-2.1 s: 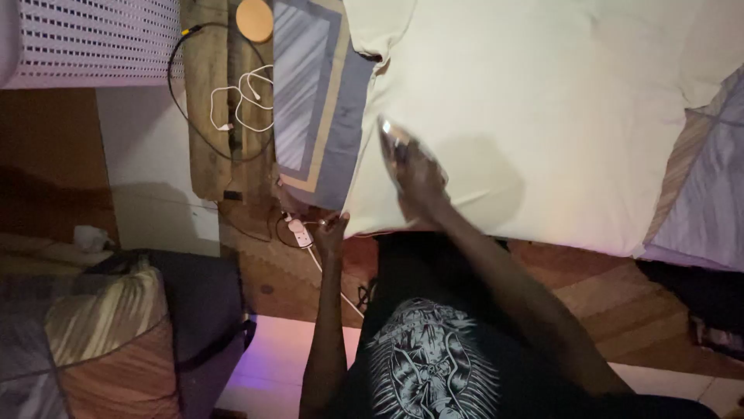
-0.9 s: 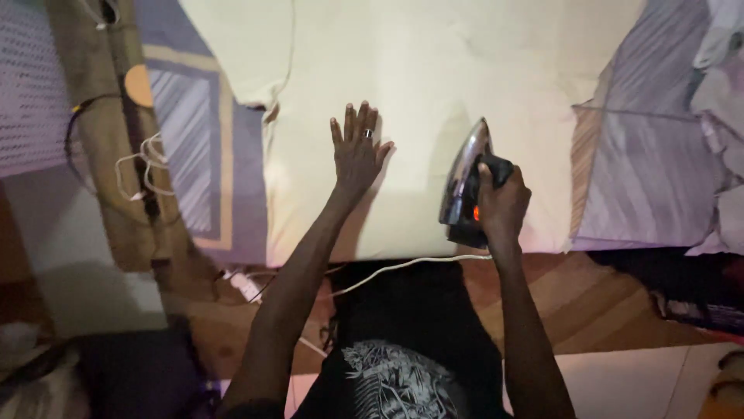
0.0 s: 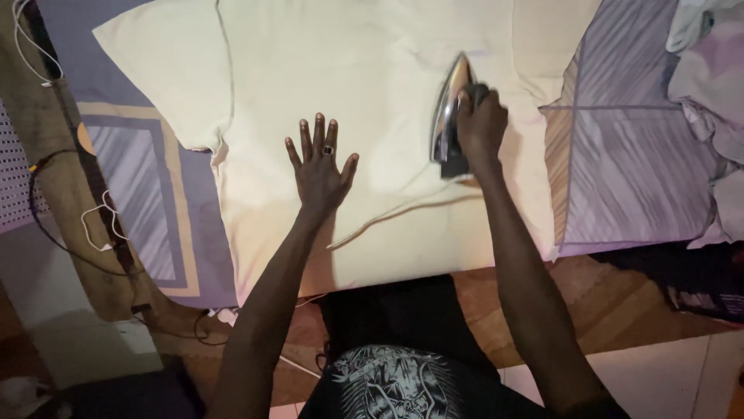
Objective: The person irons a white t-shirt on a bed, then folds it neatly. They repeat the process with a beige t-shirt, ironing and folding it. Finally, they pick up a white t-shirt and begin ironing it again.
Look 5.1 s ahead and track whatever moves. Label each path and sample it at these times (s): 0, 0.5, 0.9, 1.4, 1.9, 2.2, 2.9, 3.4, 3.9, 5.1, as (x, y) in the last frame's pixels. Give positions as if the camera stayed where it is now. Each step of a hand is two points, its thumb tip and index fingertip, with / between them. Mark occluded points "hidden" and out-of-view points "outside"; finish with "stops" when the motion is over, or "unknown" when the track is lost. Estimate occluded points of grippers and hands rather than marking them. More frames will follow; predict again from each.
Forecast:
black and silver clothes iron: (457, 120) (426, 75) (424, 56) (476, 54) (487, 63) (481, 28) (475, 39) (495, 37) (463, 159) (525, 250)
left hand: (356, 155)/(332, 120) (355, 138)/(332, 105) outside (371, 4)/outside outside outside outside outside (442, 95)/(439, 62) (428, 149)/(425, 117)
right hand: (461, 94)/(477, 102) (427, 42)/(443, 45) (427, 17)/(443, 18) (495, 10)/(504, 20) (495, 33)/(500, 32) outside (483, 5)/(486, 15) outside/(517, 5) (463, 144)/(475, 142) (538, 238)/(543, 239)

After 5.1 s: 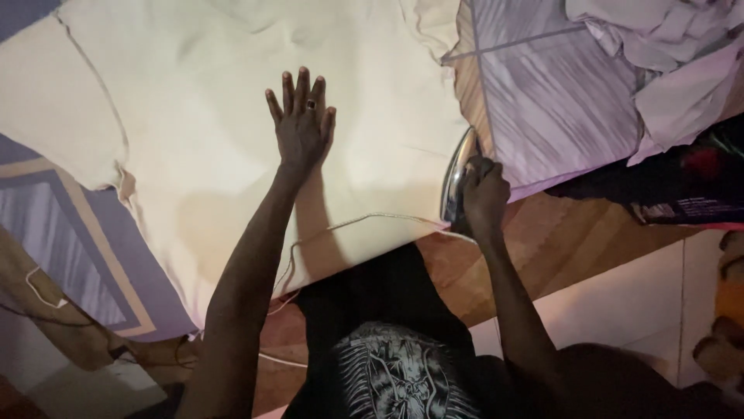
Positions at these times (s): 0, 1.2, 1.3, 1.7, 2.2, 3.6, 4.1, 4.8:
black and silver clothes iron: (465, 184) (399, 118) (401, 106) (385, 144) (378, 76) outside outside outside
cream t-shirt with dark collar trim: (279, 122) (279, 122) (279, 122) (279, 122) (258, 119) (238, 112) (236, 99) (239, 91)
left hand: (331, 108)/(319, 76) (334, 104)/(318, 70) (333, 102)/(317, 68) (329, 96)/(314, 62) (382, 55)/(368, 63) outside outside outside
right hand: (473, 167)/(480, 167) (397, 94)/(410, 98) (398, 81)/(415, 76) (382, 129)/(398, 127) (413, 33)/(429, 37) outside outside outside

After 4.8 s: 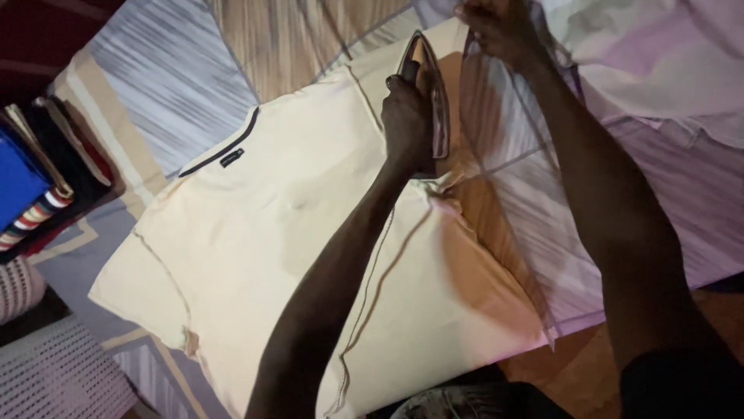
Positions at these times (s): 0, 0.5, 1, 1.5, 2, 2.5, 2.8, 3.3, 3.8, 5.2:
black and silver clothes iron: (423, 105) (415, 107) (427, 143) (427, 143) (420, 93) (401, 88) (396, 103) (352, 141) (323, 170) outside
cream t-shirt with dark collar trim: (314, 256) (317, 250) (318, 256) (317, 261) (310, 255) (313, 256) (318, 258) (313, 254) (319, 256) (363, 245)
left hand: (425, 71)/(407, 90) (404, 75)/(389, 91) (422, 112)/(413, 133) (422, 116)/(408, 132) (411, 51)/(396, 70) (361, 58)/(370, 86) (353, 90)/(363, 111) (332, 107)/(326, 129) (307, 146)/(298, 161) outside
right hand: (459, 13)/(469, 24) (473, 7)/(477, 21) (474, 10)/(486, 22) (466, 15)/(475, 21) (480, 27)/(482, 34) (475, 3)/(488, 21) (476, 7)/(485, 17) (483, 5)/(494, 14) (479, 6)/(486, 16) (436, 308)/(445, 303)

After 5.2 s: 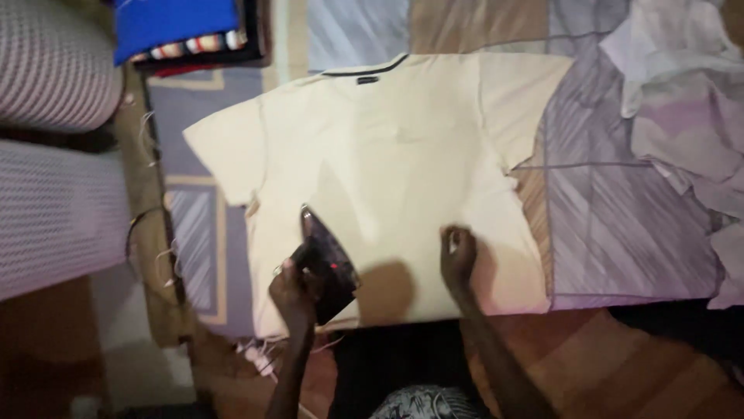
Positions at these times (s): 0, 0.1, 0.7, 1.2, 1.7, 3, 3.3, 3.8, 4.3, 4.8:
black and silver clothes iron: (325, 265) (285, 292) (173, 298) (162, 314) (145, 319) stops
cream t-shirt with dark collar trim: (389, 192) (389, 192) (389, 192) (389, 192) (389, 192) (417, 182) (415, 180) (415, 184) (410, 185) (402, 201)
left hand: (290, 263)/(309, 280) (239, 301)/(263, 310) (162, 312)/(161, 308) (164, 318)/(160, 319) (111, 314)/(87, 314) (274, 80)/(264, 72) (397, 78)/(371, 69) (357, 331)/(345, 308) (374, 358)/(375, 338) (361, 362)/(363, 347)
right hand: (443, 231)/(449, 233) (419, 262)/(427, 261) (363, 300)/(369, 298) (352, 296)/(357, 292) (332, 295)/(338, 289) (328, 310)/(332, 299) (388, 289)/(392, 281) (380, 296)/(400, 292) (385, 314)/(398, 324) (385, 327)/(390, 319)

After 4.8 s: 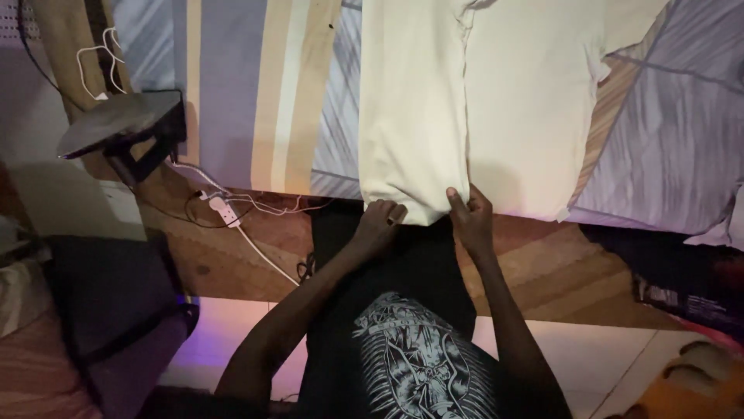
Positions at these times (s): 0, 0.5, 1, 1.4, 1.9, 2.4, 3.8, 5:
cream t-shirt with dark collar trim: (479, 58) (475, 60) (473, 53) (473, 40) (488, 13) outside outside (478, 5)
left hand: (400, 224)/(405, 210) (364, 229)/(367, 219) (347, 226)/(351, 218) (368, 229)/(376, 222) outside outside outside (543, 166)/(540, 158)
right hand: (449, 191)/(447, 186) (426, 202)/(433, 191) (426, 203)/(431, 201) (431, 202)/(439, 198) (493, 37)/(496, 41) outside outside outside

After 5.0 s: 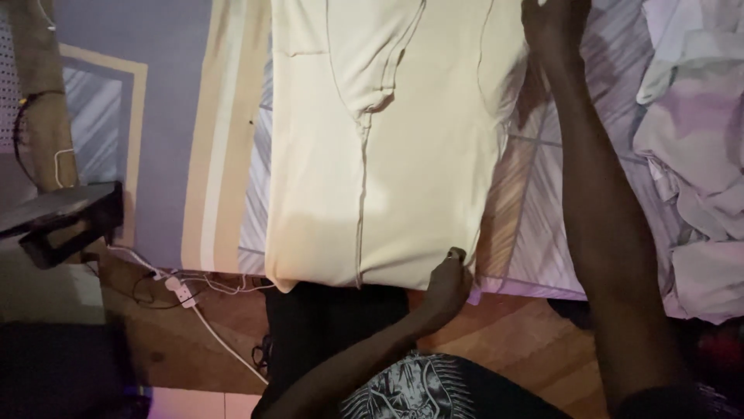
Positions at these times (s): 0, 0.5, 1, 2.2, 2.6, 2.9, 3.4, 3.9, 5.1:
cream t-shirt with dark collar trim: (384, 122) (355, 133) (366, 117) (365, 114) (364, 108) (362, 111) (361, 111) (360, 102) (369, 125)
left hand: (464, 271)/(461, 261) (372, 269)/(361, 258) (341, 143)/(335, 143) outside unknown
right hand: (538, 4)/outside (285, 37)/(311, 10) (467, 89)/(472, 98) (465, 91)/(468, 100) (465, 91)/(468, 100) (466, 91)/(469, 100) (468, 92)/(470, 101) (468, 90)/(472, 100) (402, 290)/(405, 293)

